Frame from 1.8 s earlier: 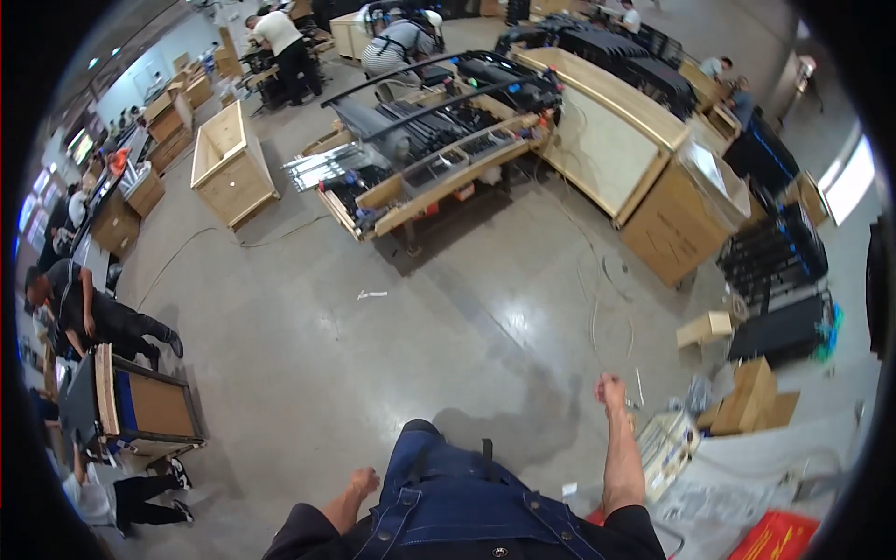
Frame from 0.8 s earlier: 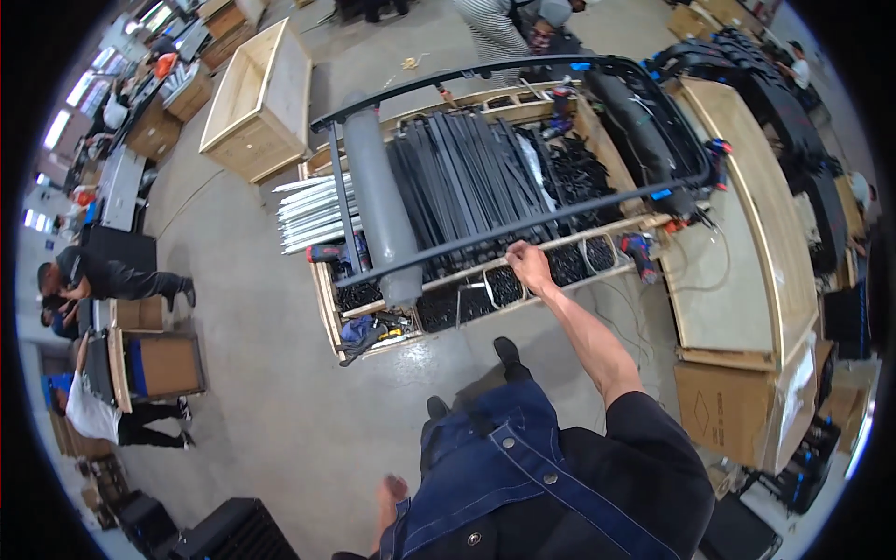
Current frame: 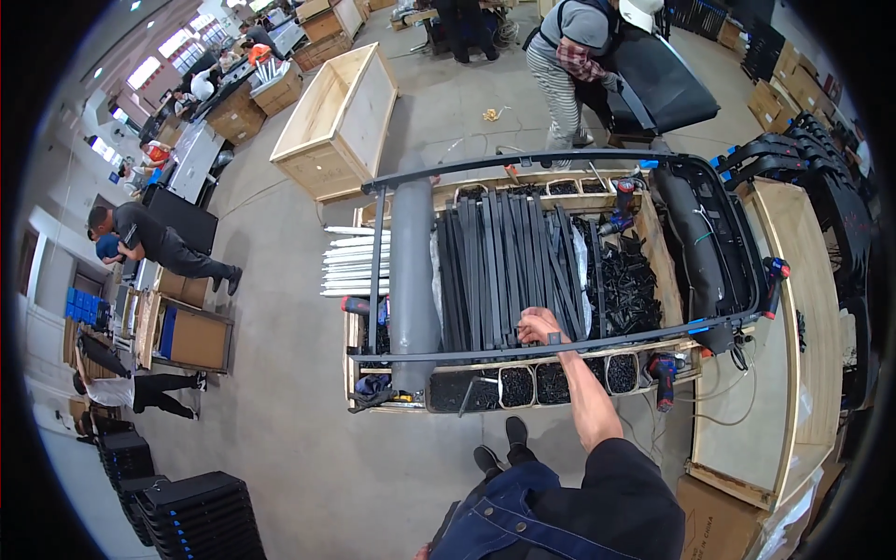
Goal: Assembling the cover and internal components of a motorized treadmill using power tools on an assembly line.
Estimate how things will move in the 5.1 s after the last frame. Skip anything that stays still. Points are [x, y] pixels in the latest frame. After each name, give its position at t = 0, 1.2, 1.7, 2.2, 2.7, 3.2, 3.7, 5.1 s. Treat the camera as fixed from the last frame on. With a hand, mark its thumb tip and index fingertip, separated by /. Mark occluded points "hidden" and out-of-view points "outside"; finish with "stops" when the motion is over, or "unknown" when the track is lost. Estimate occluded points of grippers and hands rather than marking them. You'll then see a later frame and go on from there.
black metal support bar: [532, 273] [583, 461] [565, 268] [543, 282] [548, 298] hidden hidden hidden
treadmill deck with black belt: [661, 81] [661, 81] [536, 212] [539, 222] [538, 215] [535, 243] [529, 265] [586, 263]
left hand: [426, 548]/[429, 549] [470, 439]/[473, 434] [519, 321]/[510, 322] [492, 313]/[479, 295] [416, 245]/[439, 247] [437, 339]/[449, 336] [428, 348]/[445, 352] [389, 363]/[408, 350]
right hand: [517, 318]/[517, 322] [628, 531]/[621, 521] [575, 306]/[575, 287] [547, 294]/[543, 286] [546, 301]/[541, 303] [726, 272]/[714, 273] [717, 296]/[712, 310] [712, 312]/[704, 314]

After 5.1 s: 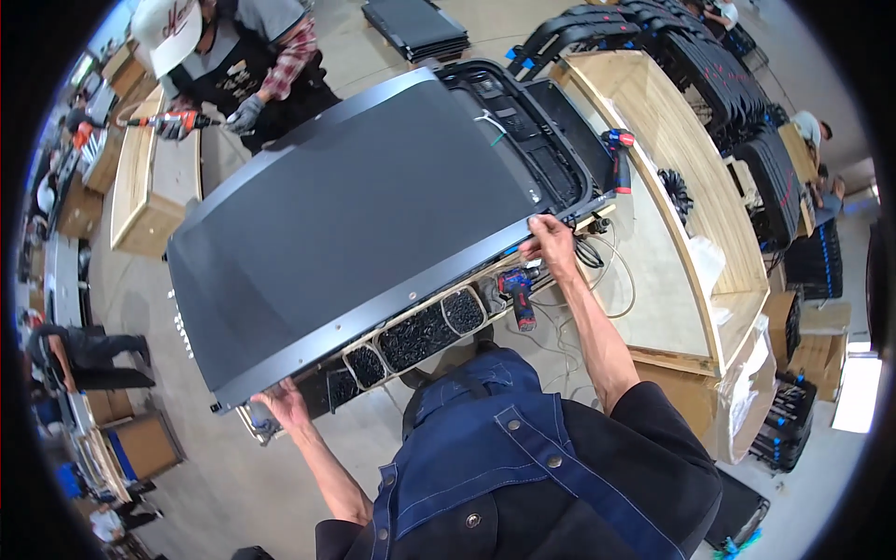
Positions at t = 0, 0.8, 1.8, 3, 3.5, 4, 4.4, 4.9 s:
treadmill deck with black belt: [357, 231] [355, 227] [325, 232] [325, 232] [325, 232] [325, 232] [322, 239] [317, 238]
black pneumatic screwdriver: [598, 227] [598, 227] [701, 290] [405, 324] [435, 308] [333, 308] [296, 318] [287, 317]
long black bolt: hidden hidden hidden [413, 348] [416, 333] [395, 295] hidden hidden
left hand: [256, 385]/[266, 366] [250, 361]/[258, 356] [334, 380]/[325, 377] [371, 379]/[379, 367] [388, 358]/[382, 351] [349, 318]/[381, 319] [269, 372]/[286, 350] [276, 356]/[280, 347]
right hand: [543, 219]/[537, 223] [603, 253]/[605, 256] [738, 284]/[709, 267] [415, 283]/[404, 260] [442, 271]/[441, 254] [327, 316]/[316, 285] [309, 334]/[287, 317] [303, 337]/[279, 322]

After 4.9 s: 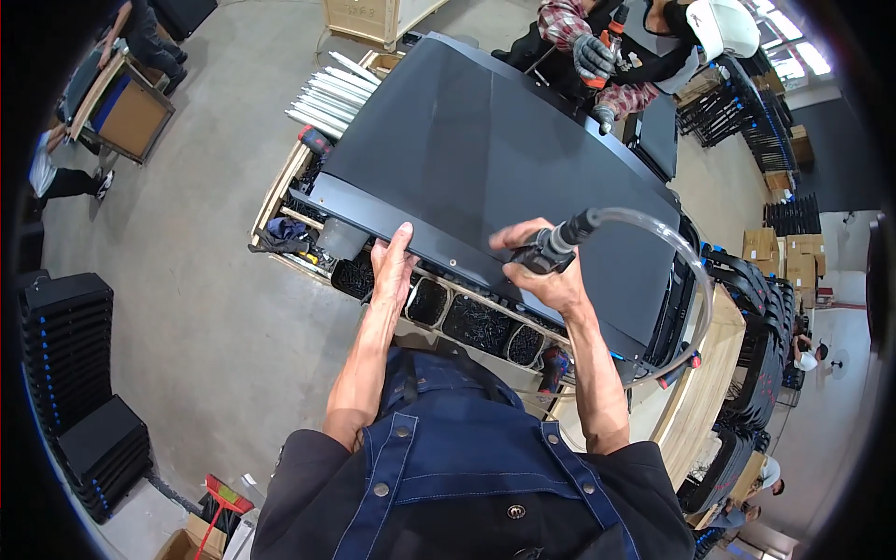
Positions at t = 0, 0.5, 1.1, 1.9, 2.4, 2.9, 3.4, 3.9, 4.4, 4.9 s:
treadmill deck with black belt: [504, 182] [504, 176] [503, 176] [507, 171] [537, 148] [527, 154] [527, 157] [543, 148] [540, 164] [525, 167]
black pneumatic screwdriver: [546, 251] [540, 276] [572, 258] [559, 251] [576, 254] [532, 249] [541, 245] [562, 253] [557, 251] [555, 248]
long black bolt: hidden hidden [513, 276] [527, 273] [540, 270] [529, 271] [526, 271] [545, 269] [544, 272] [536, 271]
left hand: [404, 223]/[402, 217] [409, 225]/[405, 212] [409, 227]/[405, 213] [534, 304]/[538, 277] [544, 308]/[544, 271] [540, 295]/[541, 282] [531, 298]/[535, 277] [539, 303]/[543, 270] [535, 302]/[536, 276] [536, 294]/[532, 280]
right hand: [510, 265]/[512, 234] [507, 288]/[508, 264] [533, 266]/[546, 235] [572, 238]/[580, 197] [594, 240]/[601, 201] [544, 239]/[555, 198] [556, 237]/[560, 195] [575, 239]/[583, 200] [566, 232]/[577, 200] [556, 236]/[567, 200]

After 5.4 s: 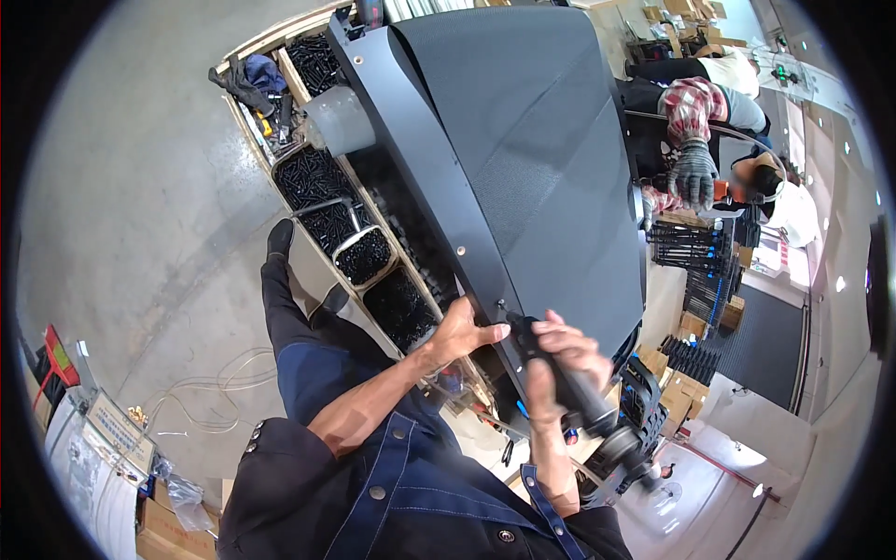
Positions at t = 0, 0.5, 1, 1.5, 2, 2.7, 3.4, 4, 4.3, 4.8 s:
treadmill deck with black belt: [532, 182] [516, 169] [512, 174] [504, 187] stops
black pneumatic screwdriver: [577, 392] [603, 313] [605, 345] [579, 360] [579, 360] [579, 360] [579, 360] [579, 360] [594, 362] [600, 340]
L-shaped metal socket wrench: [326, 204] [326, 204] [336, 207] [344, 209] [275, 268] [393, 404] [461, 407] [447, 360] [406, 336] [418, 319]
left hand: [509, 331]/[514, 302] [510, 319]/[508, 286] [382, 122]/[404, 142] [336, 208]/[335, 189] [310, 246]/[319, 242] [428, 350]/[422, 343] [471, 408]/[479, 398] [467, 374]/[456, 364] [444, 297]/[439, 304] [476, 288]/[472, 291]
right hand: [527, 361]/[573, 340] [581, 297]/[615, 276] [588, 320]/[620, 296] [362, 277]/[367, 276] [355, 269]/[357, 262] [463, 354]/[452, 337] [496, 404]/[482, 394] [476, 376]/[473, 363] [564, 340]/[606, 314] [575, 333]/[609, 310]

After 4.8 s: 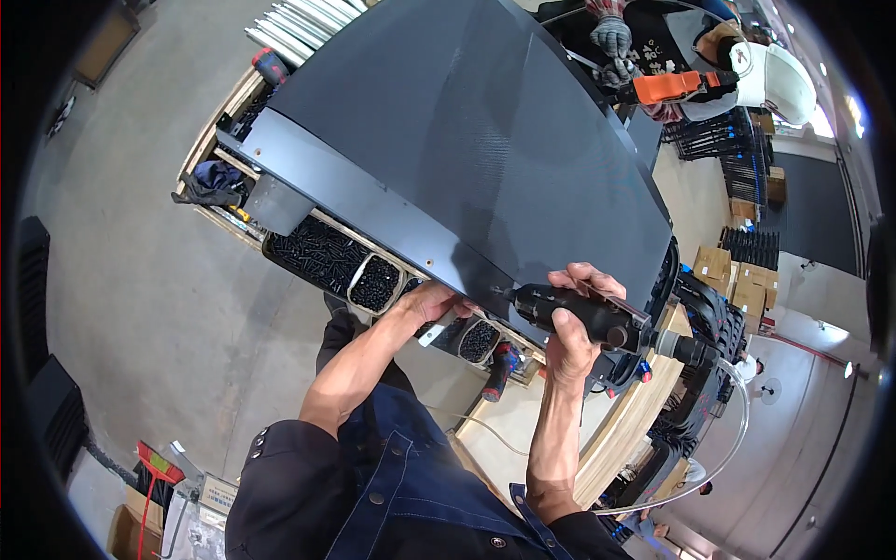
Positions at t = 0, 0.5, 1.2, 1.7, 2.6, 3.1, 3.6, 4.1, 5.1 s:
black pneumatic screwdriver: [585, 315] [581, 315] [582, 319] [628, 320] [579, 467] [570, 391] [581, 393] stops
orange pneumatic screwdriver: hidden hidden hidden hidden hidden [559, 381] [559, 381] [534, 384] [557, 471]
L-shaped metal socket wrench: [438, 328] [438, 326] [380, 283] [336, 249] stops
left hand: [481, 280]/[479, 284] [479, 279]/[478, 280] [399, 284]/[400, 276] [456, 267]/[464, 274] [396, 216]/[411, 213] [417, 324]/[414, 333] [416, 355]/[412, 361] [416, 314]/[409, 296] [423, 312]/[430, 305]
right hand: [556, 317]/[594, 275] [540, 317]/[580, 289] [551, 299]/[593, 275] [633, 313]/[662, 290] [579, 455]/[581, 459] [560, 385]/[568, 385] [542, 421]/[536, 415] [522, 383]/[524, 379] [570, 482]/[563, 471]

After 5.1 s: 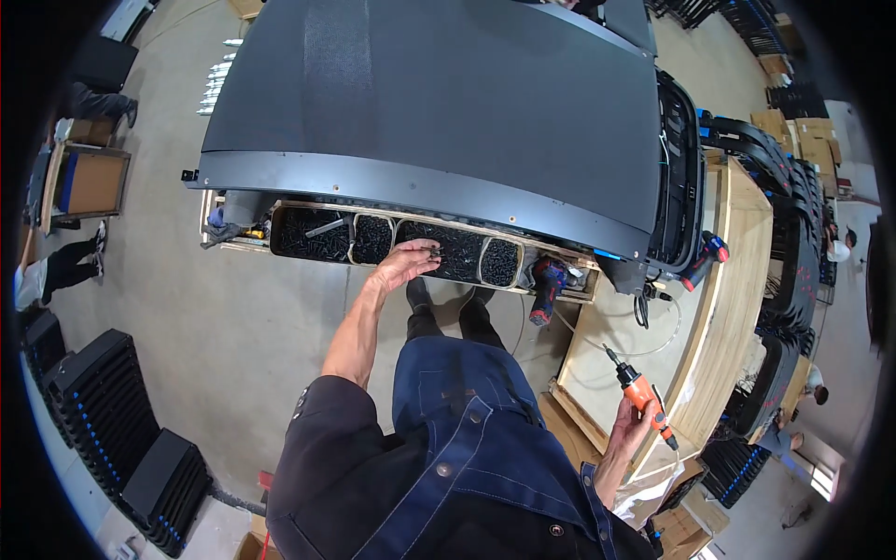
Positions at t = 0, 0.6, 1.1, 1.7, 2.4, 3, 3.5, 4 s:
orange pneumatic screwdriver: [640, 392] [674, 386] [627, 341] [667, 316] [695, 325] [704, 275] [693, 258] [690, 261]
small black screw: [434, 253] [438, 263] [505, 311] [575, 305] [606, 281] [626, 258] [656, 256] [657, 259]
left hand: [428, 253]/[436, 245] [434, 252]/[444, 254] [505, 318]/[514, 308] [573, 296]/[573, 299] [599, 269]/[606, 274] [625, 261]/[633, 271] [620, 282]/[626, 291] [619, 288]/[618, 287]
right hand: [655, 403]/[650, 392] [697, 388]/[692, 370] [650, 337]/[655, 311] [692, 311]/[689, 290] [704, 315]/[714, 300] [691, 265]/[709, 243] [668, 254]/[692, 234] [673, 254]/[696, 238]

